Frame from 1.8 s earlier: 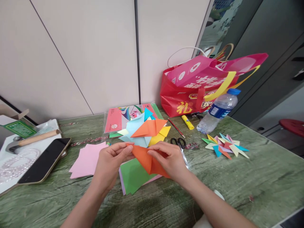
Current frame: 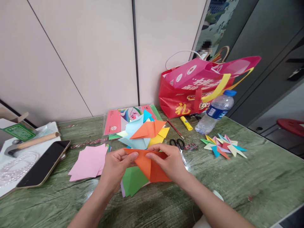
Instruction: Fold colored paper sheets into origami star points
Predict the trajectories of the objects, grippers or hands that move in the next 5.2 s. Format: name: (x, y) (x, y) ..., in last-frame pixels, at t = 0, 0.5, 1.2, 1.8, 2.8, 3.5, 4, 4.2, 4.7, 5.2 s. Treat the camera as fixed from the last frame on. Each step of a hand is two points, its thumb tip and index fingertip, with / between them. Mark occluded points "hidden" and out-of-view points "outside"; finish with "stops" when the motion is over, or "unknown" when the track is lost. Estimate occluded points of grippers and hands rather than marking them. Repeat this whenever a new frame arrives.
orange origami paper: (150, 166) (150, 161) (153, 159) (155, 162) (138, 178) (123, 197) (112, 190) (109, 188) (129, 189) (138, 179)
left hand: (140, 153)/(140, 155) (148, 157)/(152, 157) (152, 160)/(153, 169) (151, 158)/(153, 162) (139, 158)/(135, 173) (132, 169)/(126, 184) (119, 165)/(115, 176) (120, 165)/(118, 174) (137, 163)/(139, 174) (131, 163)/(132, 174)
right hand: (147, 154)/(147, 153) (150, 149)/(150, 150) (152, 146)/(153, 146) (155, 144)/(156, 143) (150, 150)/(157, 129) (150, 159)/(148, 163) (152, 153)/(151, 156) (154, 148)/(153, 151) (143, 158)/(145, 154) (150, 148)/(153, 142)

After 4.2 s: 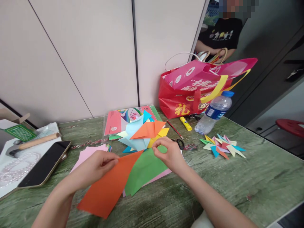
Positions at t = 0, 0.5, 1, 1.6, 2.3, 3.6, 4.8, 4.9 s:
orange origami paper: (110, 186) (130, 188) (139, 178) (141, 174) (130, 151) (134, 144) (130, 176) (132, 178)
left hand: (120, 164)/(119, 173) (137, 162)/(139, 173) (131, 163)/(133, 173) (141, 160)/(134, 172) (121, 138)/(124, 138) (126, 143)/(127, 137) (132, 161)/(138, 160) (137, 169)/(142, 169)
right hand: (154, 148)/(153, 151) (143, 157)/(145, 153) (150, 147)/(153, 141) (152, 145)/(152, 142) (150, 163)/(137, 165) (147, 159)/(148, 152) (146, 155)/(150, 147) (146, 156)/(149, 144)

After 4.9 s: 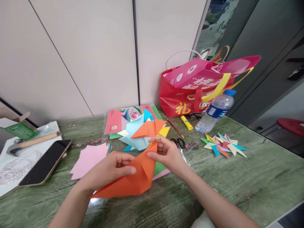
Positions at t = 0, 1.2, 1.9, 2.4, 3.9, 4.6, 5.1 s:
orange origami paper: (133, 177) (145, 179) (146, 179) stops
left hand: (137, 168)/(142, 168) (147, 161)/(136, 172) (148, 162)/(136, 172) (149, 162)/(139, 175) stops
right hand: (147, 155)/(150, 144) (149, 154)/(148, 148) (149, 156)/(149, 149) (155, 144)/(153, 142) (156, 144)/(154, 142) (157, 142)/(156, 141) (157, 141)/(156, 142)

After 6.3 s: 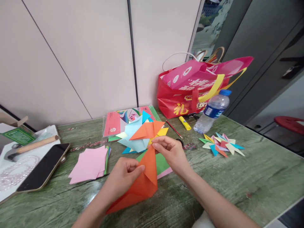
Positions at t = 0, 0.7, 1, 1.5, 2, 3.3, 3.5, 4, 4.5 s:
orange origami paper: (143, 182) (138, 180) (138, 178) (135, 174) (140, 170) (149, 180) (150, 184) (150, 180) (149, 179)
left hand: (146, 165)/(134, 175) (143, 162)/(131, 174) (142, 159)/(134, 174) (138, 154)/(132, 169) (142, 155)/(136, 169) (144, 160)/(143, 162) (142, 160)/(143, 163) (119, 145)/(118, 146) (143, 157)/(141, 166)
right hand: (153, 144)/(152, 143) (146, 160)/(144, 154) (146, 162)/(146, 157) (146, 161)/(146, 157) (146, 152)/(147, 147) (142, 161)/(144, 165) (141, 163)/(145, 167) (144, 160)/(146, 164) (142, 159)/(145, 163)

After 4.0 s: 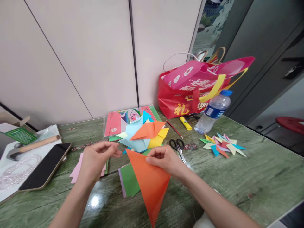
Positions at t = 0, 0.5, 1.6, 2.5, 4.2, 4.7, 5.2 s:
orange origami paper: (151, 180) (150, 179) (132, 161) (140, 139) (146, 130) stops
green origami paper: (132, 179) (132, 179) (132, 179) (149, 167) (146, 168) (141, 164) (140, 160)
left hand: (120, 145)/(119, 146) (144, 156)/(142, 165) (123, 142)/(123, 143) (138, 202)/(141, 179) (131, 180)/(139, 175) (130, 167)/(132, 172) (134, 157)/(133, 153)
right hand: (145, 160)/(147, 164) (143, 159)/(146, 163) (143, 158)/(145, 160) (151, 145)/(149, 135) (154, 180)/(145, 170) unknown

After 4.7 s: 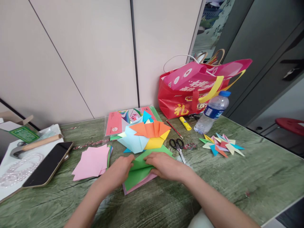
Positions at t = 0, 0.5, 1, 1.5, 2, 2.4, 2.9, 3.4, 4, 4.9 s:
green origami paper: (142, 162) (141, 158) (139, 149) (143, 157) (149, 166) (149, 166) (149, 167) (150, 169) stops
left hand: (131, 165)/(133, 170) (134, 155)/(133, 151) (141, 152)/(135, 139) (145, 154)/(140, 143) (142, 150)/(140, 142) (138, 151)/(134, 145) (139, 151)/(132, 146) (138, 150)/(133, 147) (139, 151)/(133, 148) (139, 153)/(134, 150)

